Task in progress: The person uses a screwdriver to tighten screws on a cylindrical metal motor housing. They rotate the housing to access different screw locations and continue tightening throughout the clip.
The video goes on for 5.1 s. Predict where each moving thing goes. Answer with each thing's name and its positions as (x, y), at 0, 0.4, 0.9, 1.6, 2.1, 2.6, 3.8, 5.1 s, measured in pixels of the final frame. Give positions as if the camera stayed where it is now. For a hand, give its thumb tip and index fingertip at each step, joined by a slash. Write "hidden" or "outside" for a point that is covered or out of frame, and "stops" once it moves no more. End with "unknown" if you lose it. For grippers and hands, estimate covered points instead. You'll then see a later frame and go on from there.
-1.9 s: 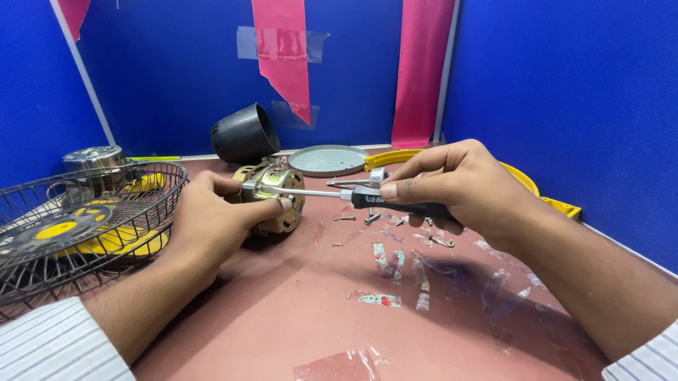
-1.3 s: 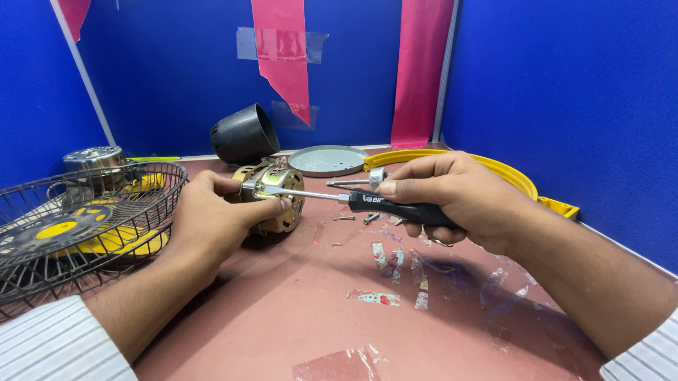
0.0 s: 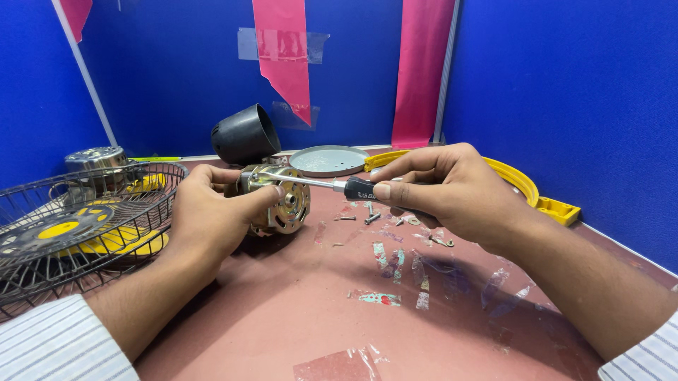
black-handled flathead screwdriver: (355, 188) (351, 187) (348, 150) (356, 174) (364, 189) (369, 207) (359, 217) (359, 221)
left hand: (276, 189)/(243, 178) (277, 191)/(243, 179) (276, 201)/(241, 182) (289, 207)/(243, 186) stops
right hand: (381, 193)/(373, 185) (376, 191)/(371, 187) (397, 153)/(383, 154) (375, 177)/(354, 167) (383, 198)/(353, 174) (395, 221)/(353, 200) (379, 235)/(339, 211) (371, 229)/(333, 204)

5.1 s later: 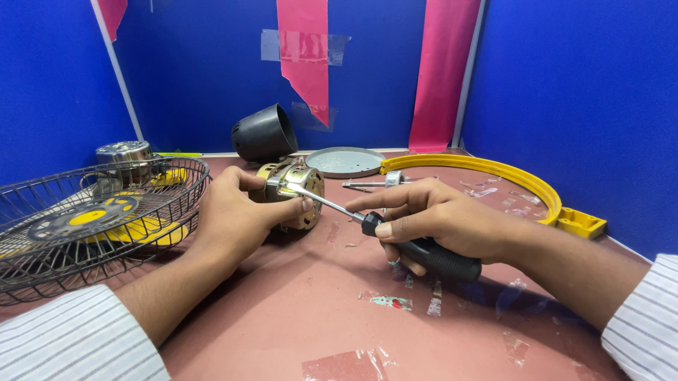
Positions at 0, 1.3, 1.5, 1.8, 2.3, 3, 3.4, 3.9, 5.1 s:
black-handled flathead screwdriver: (372, 224) (366, 233) (364, 233) (366, 229) (380, 212) (380, 224) (369, 226) (371, 225) (379, 219)
left hand: (306, 206)/(260, 188) (303, 207)/(261, 192) (303, 207)/(261, 190) (304, 208)/(263, 192) (303, 204)/(260, 188) (304, 206)/(261, 190) (304, 207)/(263, 190) (288, 188)/(266, 187) (279, 187)/(270, 192)
right hand: (384, 233)/(346, 206) (375, 243)/(334, 207) (372, 247)/(331, 206) (368, 249)/(335, 213) (387, 231)/(341, 198) (381, 242)/(345, 207) (370, 241)/(337, 209) (367, 239)/(337, 204) (374, 237)/(343, 203)

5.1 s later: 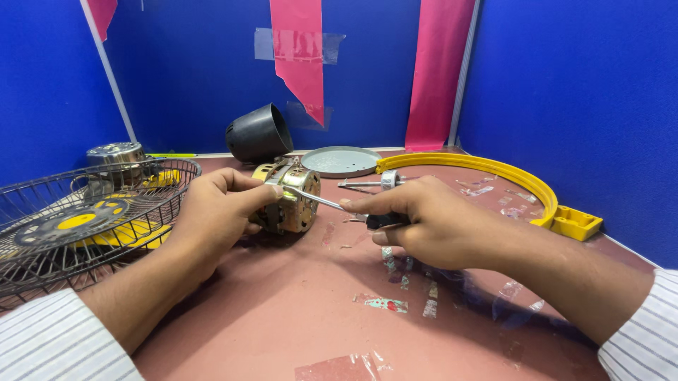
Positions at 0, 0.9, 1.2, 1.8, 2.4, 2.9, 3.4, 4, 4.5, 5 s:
black-handled flathead screwdriver: (376, 220) (366, 229) (372, 232) (369, 211) (368, 176) (370, 193) (356, 186) (360, 185) (361, 196) (372, 186)
right hand: (372, 238)/(340, 204) (368, 234)/(352, 220) (366, 250)/(368, 229) (364, 226)/(368, 205) (365, 198)/(355, 177) (372, 214)/(365, 187) (386, 214)/(367, 174) (382, 200)/(375, 178) (377, 204)/(365, 177) (382, 193)/(377, 180)

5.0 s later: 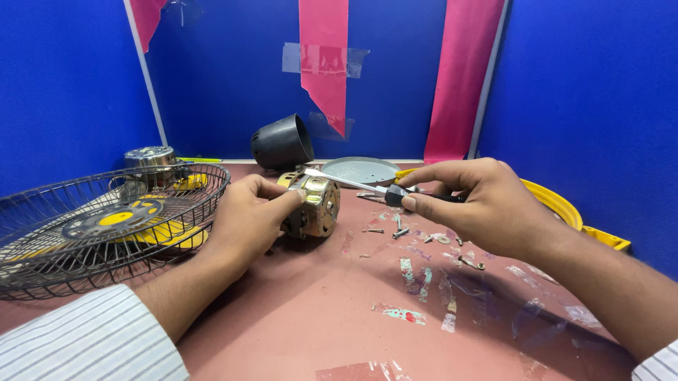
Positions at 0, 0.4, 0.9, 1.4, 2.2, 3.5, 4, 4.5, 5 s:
black-handled flathead screwdriver: (395, 196) (402, 199) (398, 204) (397, 206) (397, 203) (400, 216) stops
left hand: (300, 193)/(288, 199) (297, 192)/(288, 198) (297, 192)/(288, 198) (297, 190)/(288, 197) (298, 188)/(286, 197) (302, 199)/(290, 194) (303, 196)/(293, 195) (300, 193)/(291, 195) (303, 193)/(301, 194)
right hand: (406, 203)/(400, 190) (416, 204)/(413, 195) (414, 204)/(410, 194) (412, 208)/(409, 198) (413, 219)/(407, 191) (418, 204)/(412, 223) (412, 215)/(403, 220) (414, 222)/(406, 213) (423, 194)/(383, 226)

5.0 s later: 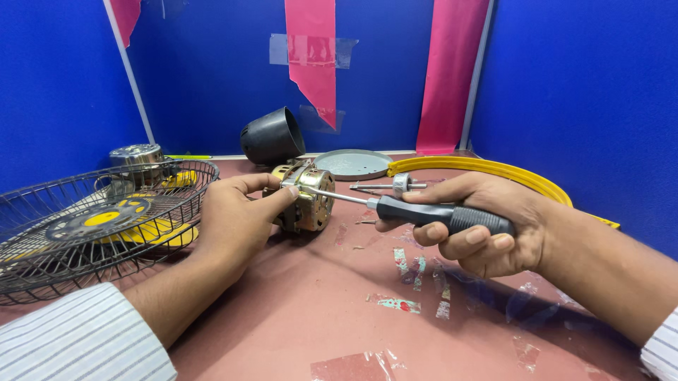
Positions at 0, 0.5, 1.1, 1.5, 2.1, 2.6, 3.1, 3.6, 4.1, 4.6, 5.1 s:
black-handled flathead screwdriver: (389, 207) (389, 209) (392, 211) (391, 210) (380, 223) (382, 218) (385, 218) (395, 203) (395, 198) (392, 195) (383, 222)
right hand: (414, 187)/(375, 220) (405, 217)/(393, 220) (406, 237)/(375, 190) (403, 237)/(378, 196) (394, 234)/(387, 243) (403, 206)/(391, 231) (398, 215)/(394, 232) (417, 220)/(386, 189) (411, 219)/(385, 184) (405, 208)/(385, 182) (397, 219)/(394, 234)

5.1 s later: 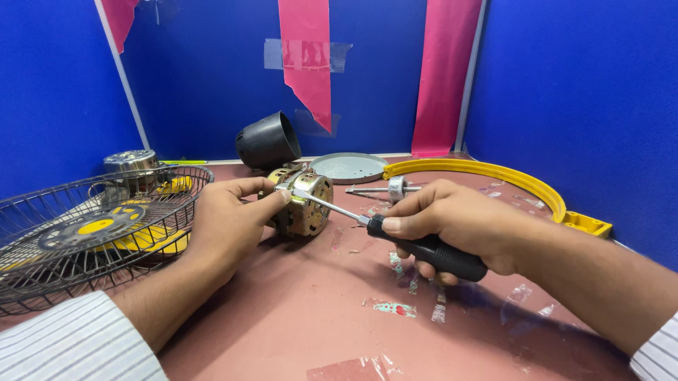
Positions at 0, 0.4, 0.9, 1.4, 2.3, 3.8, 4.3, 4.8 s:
black-handled flathead screwdriver: (377, 225) (376, 222) (375, 223) (374, 227) (378, 226) (385, 217) (384, 212) (376, 226)
right hand: (390, 222)/(389, 237) (393, 209)/(370, 234) (393, 207)/(390, 234) (394, 212)/(381, 240) (387, 216)/(377, 235) (396, 236)/(377, 207) (398, 226)/(376, 211) (387, 207)/(382, 225)

